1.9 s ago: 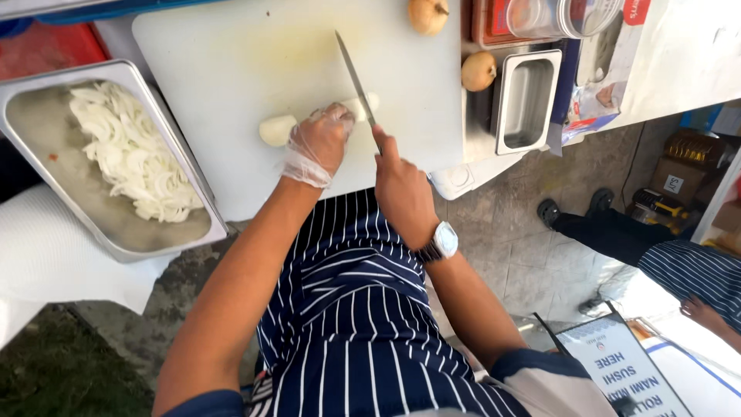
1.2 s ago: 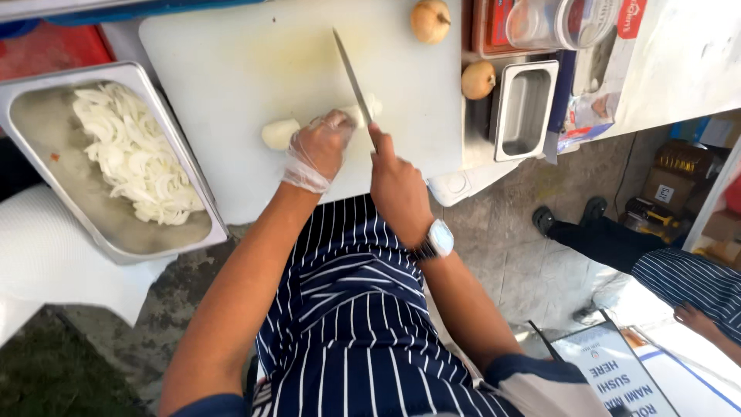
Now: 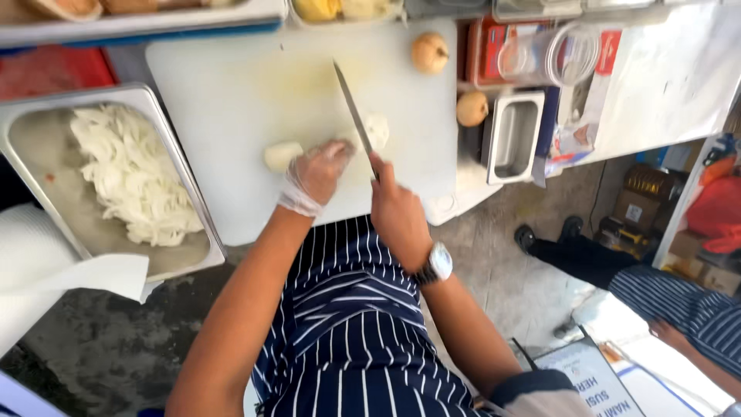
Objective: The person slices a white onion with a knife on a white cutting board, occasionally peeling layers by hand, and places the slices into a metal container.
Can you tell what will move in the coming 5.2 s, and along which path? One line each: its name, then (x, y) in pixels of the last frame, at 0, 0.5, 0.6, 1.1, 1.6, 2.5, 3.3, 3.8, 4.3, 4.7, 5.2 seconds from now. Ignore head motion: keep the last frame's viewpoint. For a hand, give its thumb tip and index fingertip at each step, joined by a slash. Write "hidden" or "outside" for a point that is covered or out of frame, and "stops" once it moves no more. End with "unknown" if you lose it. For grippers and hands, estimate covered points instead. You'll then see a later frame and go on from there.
kitchen knife with black handle: (360, 127) (355, 125) (350, 114) (350, 112) (352, 120) (370, 131) (367, 144) (358, 124) (353, 119) (354, 118) (348, 124)
left hand: (339, 157)/(352, 149) (342, 157)/(349, 151) (342, 154)/(348, 150) (334, 157)/(348, 148) (338, 158)/(346, 147) (355, 146)/(356, 137) (349, 142)/(342, 140) stops
right hand: (375, 174)/(378, 146) (365, 180)/(368, 153) (361, 166)/(363, 138) (368, 170)/(371, 142) (367, 186)/(368, 159) (382, 186)/(384, 162) (379, 197)/(381, 171) (372, 183)/(375, 158) (364, 177)/(367, 152) (366, 180)/(369, 154) (361, 180)/(363, 156)

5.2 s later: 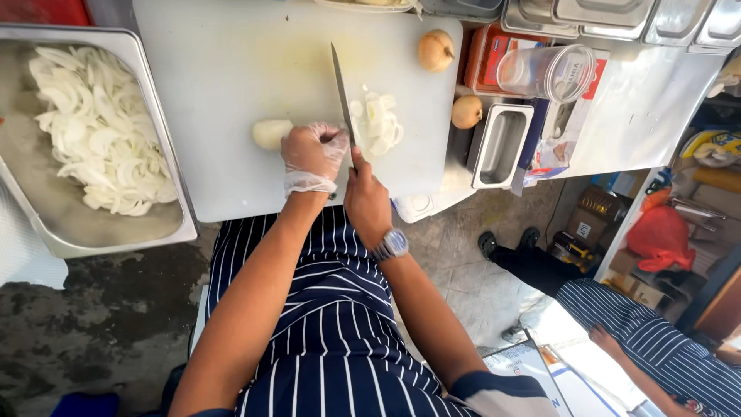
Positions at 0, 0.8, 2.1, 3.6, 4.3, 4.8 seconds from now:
kitchen knife with black handle: (347, 117) (345, 120) (342, 121) (337, 117) (345, 152) (366, 147)
left hand: (344, 132)/(339, 134) (339, 136)/(334, 135) (341, 134)/(336, 134) (340, 135)/(332, 136) (339, 135)/(335, 134) (359, 177)/(404, 172)
right hand: (353, 177)/(358, 152) (355, 173)/(360, 146) (350, 179)/(355, 150) (344, 178)/(351, 152) (350, 203)/(356, 180) (383, 203)/(404, 197)

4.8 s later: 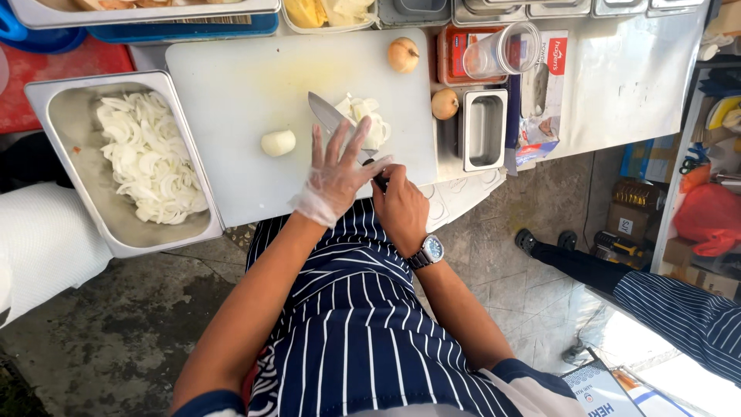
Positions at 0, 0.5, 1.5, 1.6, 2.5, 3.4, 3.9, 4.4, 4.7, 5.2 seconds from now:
kitchen knife with black handle: (351, 139) (426, 164) (367, 140) (368, 147) (252, 150) (412, 145) (416, 155) (354, 141) (360, 150) (363, 146)
peeled white onion half: (278, 142) (278, 142) (278, 142) (278, 142) (278, 142) (278, 142) (278, 142) (278, 142) (278, 142) (325, 120)
left hand: (353, 169)/(388, 157) (337, 137)/(343, 88) (383, 131)/(369, 107) (381, 135)/(373, 115) (91, 108)/(58, 83) (339, 124)/(341, 110) (349, 94)/(346, 90) (173, 135)/(169, 137) (289, 165)/(282, 128) (324, 143)/(320, 123)
right hand: (373, 183)/(389, 175) (446, 204)/(449, 184) (381, 176)/(384, 155) (382, 183)/(384, 164) (287, 171)/(270, 144) (418, 173)/(424, 153) (421, 185)/(428, 166) (373, 175)/(372, 147) (378, 195)/(378, 160) (380, 195)/(379, 158)

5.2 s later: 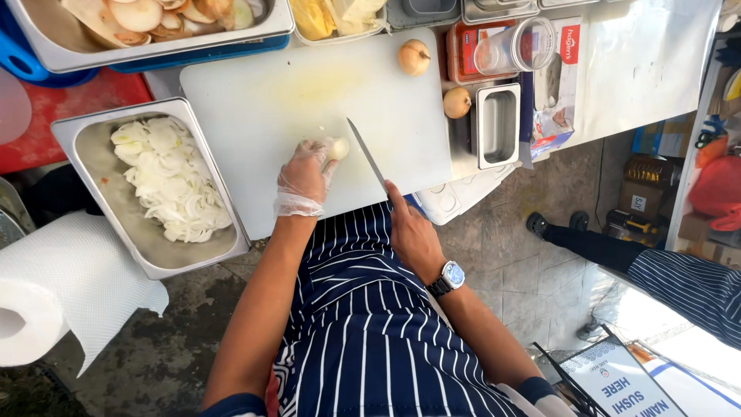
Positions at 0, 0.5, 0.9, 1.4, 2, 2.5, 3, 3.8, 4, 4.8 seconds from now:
kitchen knife with black handle: (374, 167) (360, 158) (364, 162) (360, 159) (358, 147) (349, 144) (354, 145) (350, 147) (349, 139) (350, 151)
peeled white onion half: (333, 148) (336, 150) (342, 156) (341, 159) (348, 159) (345, 160) stops
left hand: (333, 164)/(328, 144) (342, 166)/(334, 142) (344, 174)/(337, 156) (339, 169)/(340, 169) (343, 168)/(343, 171) (342, 167)/(344, 168) (345, 164)/(346, 168) (344, 163)/(344, 164) (342, 160)/(343, 163) (338, 166)/(341, 162)
right hand: (394, 216)/(392, 179) (377, 206)/(377, 177) (383, 210)/(383, 189) (378, 207)/(377, 184) (376, 200)/(378, 183) (364, 192)/(365, 172) (372, 192)/(372, 174) (364, 192)/(365, 174) stops

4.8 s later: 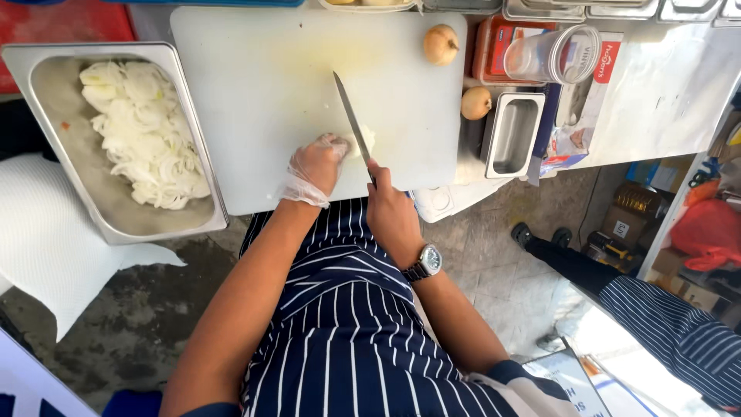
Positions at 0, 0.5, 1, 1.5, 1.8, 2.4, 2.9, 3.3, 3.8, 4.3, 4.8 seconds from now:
kitchen knife with black handle: (359, 136) (351, 126) (351, 120) (353, 127) (345, 122) (344, 119) (356, 133) (398, 171) (424, 184) (422, 189) (423, 192)
peeled white onion half: (348, 146) (349, 143) (344, 140) (345, 142) (342, 142) (344, 138) (325, 147) (322, 148) stops
left hand: (343, 150)/(346, 145) (340, 150)/(342, 148) (342, 149)/(343, 146) (338, 147)/(342, 143) (341, 147)/(343, 145) (349, 149)/(338, 130) (341, 153)/(356, 140) (335, 128)/(376, 118) (364, 171)/(362, 157) (359, 152)/(355, 154) (355, 166)/(356, 160)
right hand: (370, 182)/(373, 159) (357, 175)/(363, 156) (360, 176)/(363, 155) (368, 172)/(370, 146) (352, 168)/(356, 147) (357, 175)/(360, 157) (376, 177)/(389, 170) (421, 211)/(436, 196) (434, 226)/(444, 203) (431, 230)/(442, 205) (431, 232)/(441, 208)

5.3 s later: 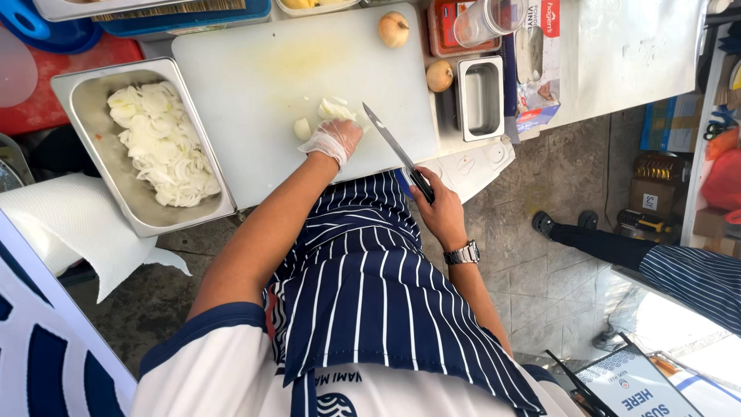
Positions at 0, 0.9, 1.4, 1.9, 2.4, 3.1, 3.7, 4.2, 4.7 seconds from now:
kitchen knife with black handle: (402, 153) (407, 151) (406, 152) (406, 151) (394, 155) (380, 162) (341, 145) (336, 144) (324, 135)
peeled white onion half: (302, 129) (302, 129) (302, 129) (302, 129) (302, 129) (310, 143) (316, 139) stops
small pile of onion slivers: (339, 114) (341, 124) (343, 124) (352, 127) (339, 124) (350, 115) stops
left hand: (349, 135)/(348, 137) outside (344, 138)/(338, 135) (343, 130)/(344, 119) (288, 125)/(283, 107) (316, 158)/(296, 115) (314, 144)/(305, 146) (318, 143)/(316, 150) (318, 143)/(316, 149)
right hand: (411, 188)/(419, 168) (417, 186)/(424, 167) (417, 184)/(423, 166) (416, 182)/(421, 165) (408, 187)/(411, 169) (399, 193)/(398, 171) (369, 190)/(356, 154) (358, 183)/(350, 155) (347, 173)/(341, 151)

